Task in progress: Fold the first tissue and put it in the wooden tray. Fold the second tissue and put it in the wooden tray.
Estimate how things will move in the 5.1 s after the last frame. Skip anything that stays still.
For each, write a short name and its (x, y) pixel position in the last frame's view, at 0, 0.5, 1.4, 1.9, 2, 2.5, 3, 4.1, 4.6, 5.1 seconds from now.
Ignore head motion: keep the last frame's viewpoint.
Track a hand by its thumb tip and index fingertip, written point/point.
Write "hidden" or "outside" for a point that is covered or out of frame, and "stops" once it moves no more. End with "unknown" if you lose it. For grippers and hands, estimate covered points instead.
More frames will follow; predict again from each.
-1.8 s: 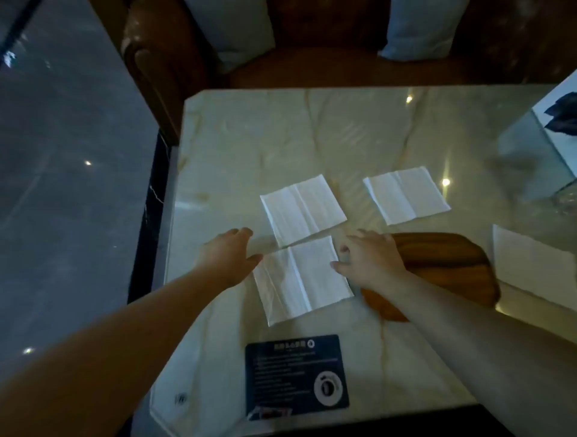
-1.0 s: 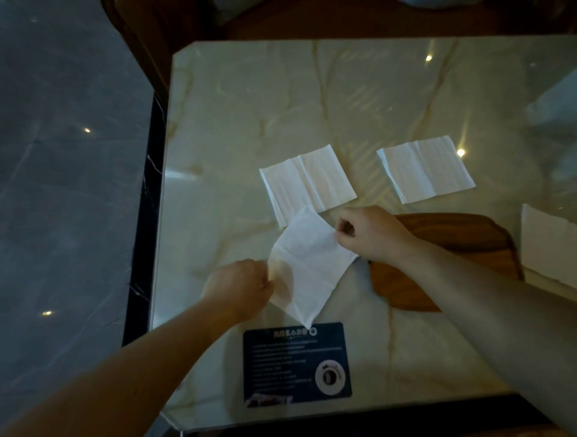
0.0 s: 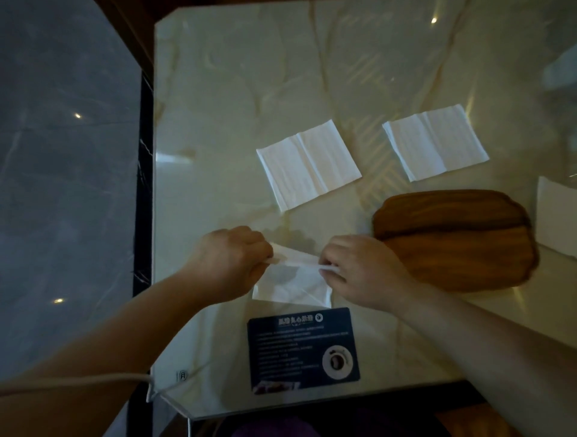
white paper tissue: (294, 274) (299, 286) (336, 286) (519, 267) (548, 260) (561, 235) outside stops
white paper tissue: (559, 216) (559, 216) (559, 216) (559, 216) (559, 216) (559, 216) (559, 216) (555, 232) outside outside
left hand: (264, 261)/(264, 260) (282, 286)/(273, 275) (300, 244)/(303, 242) (411, 244)/(412, 247) (423, 237)/(430, 239) (428, 216)/(434, 222) (444, 211)/(436, 202) (542, 198)/(526, 195) outside outside
right hand: (323, 271)/(327, 270) (312, 272)/(324, 267) (365, 249)/(368, 251) (470, 227)/(473, 228) (483, 223)/(487, 223) (488, 216)/(492, 216) (512, 210)/(517, 198) outside outside outside

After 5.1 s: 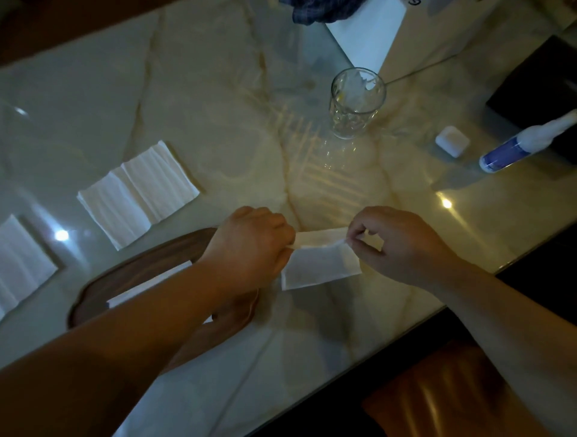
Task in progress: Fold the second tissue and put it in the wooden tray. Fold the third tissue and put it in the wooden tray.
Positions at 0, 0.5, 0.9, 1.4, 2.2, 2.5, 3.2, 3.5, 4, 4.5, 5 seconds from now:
white paper tissue: (321, 257) (322, 258) (320, 261) (277, 254) (174, 307) (176, 309) (182, 313) stops
white paper tissue: (138, 195) (138, 195) (138, 195) (138, 195) (138, 195) (138, 195) (138, 195) (146, 199) (128, 201) (141, 217) (157, 219)
left hand: (285, 246)/(278, 246) (297, 259)/(287, 255) (291, 232)/(289, 226) (238, 228)/(233, 226) (123, 296)/(112, 293) (113, 296)/(96, 297) (100, 192)/(81, 175) (100, 207)/(91, 215) (110, 231)/(95, 237) (106, 230)/(104, 227) (111, 219)/(104, 208)
right hand: (353, 242)/(352, 239) (350, 257)/(358, 252) (342, 236)/(343, 232) (294, 226)/(295, 221) (172, 281)/(164, 283) (168, 286)/(172, 280) (181, 191)/(189, 188) (179, 178)/(184, 179) (122, 155)/(124, 155) (157, 198)/(153, 199) (163, 186)/(168, 181)

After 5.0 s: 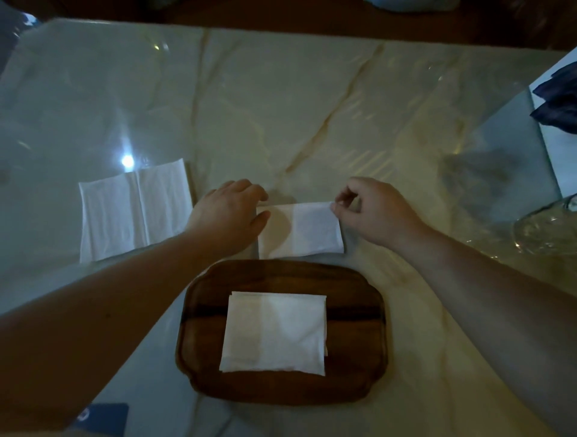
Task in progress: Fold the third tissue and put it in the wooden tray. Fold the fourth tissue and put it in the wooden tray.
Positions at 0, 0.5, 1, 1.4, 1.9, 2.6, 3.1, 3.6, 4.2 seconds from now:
white paper tissue: (300, 230) (302, 230) (275, 280) (278, 329) stops
white paper tissue: (136, 210) (136, 210) (136, 210) (136, 210) (136, 210) (138, 209) (143, 209) (123, 244) (116, 268)
left hand: (269, 211)/(264, 196) (275, 212)/(273, 211) (239, 253)/(238, 239) (236, 297)/(239, 295) (209, 281)/(209, 270) (88, 194)/(86, 175) (81, 184)/(86, 187) (75, 281)/(68, 286) (91, 237)/(98, 208)
right hand: (332, 206)/(338, 203) (325, 205)/(331, 206) (316, 264)/(323, 261) (311, 308)/(314, 303) (289, 281)/(297, 270) (180, 213)/(196, 212) (194, 216)/(196, 218) (158, 194)/(154, 194) (134, 238)/(124, 215)

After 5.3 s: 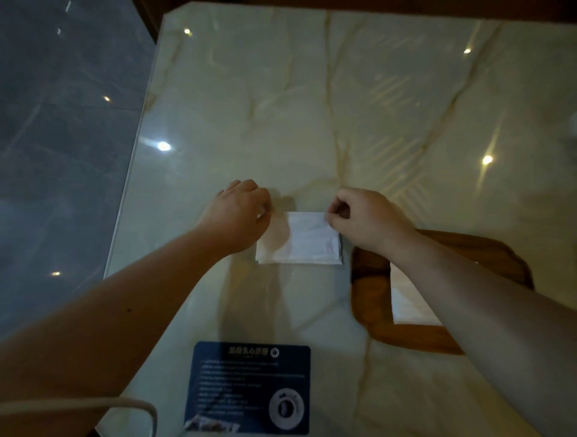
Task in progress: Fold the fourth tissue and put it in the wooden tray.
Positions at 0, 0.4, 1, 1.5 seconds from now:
white paper tissue: (300, 238) (330, 241) (434, 280) (440, 292)
left hand: (268, 210)/(269, 208) (295, 209)/(293, 213) (395, 252)/(405, 256) (397, 268)/(397, 262)
right hand: (326, 215)/(330, 216) (359, 211)/(363, 208) (463, 257)/(459, 247) (468, 280)/(478, 283)

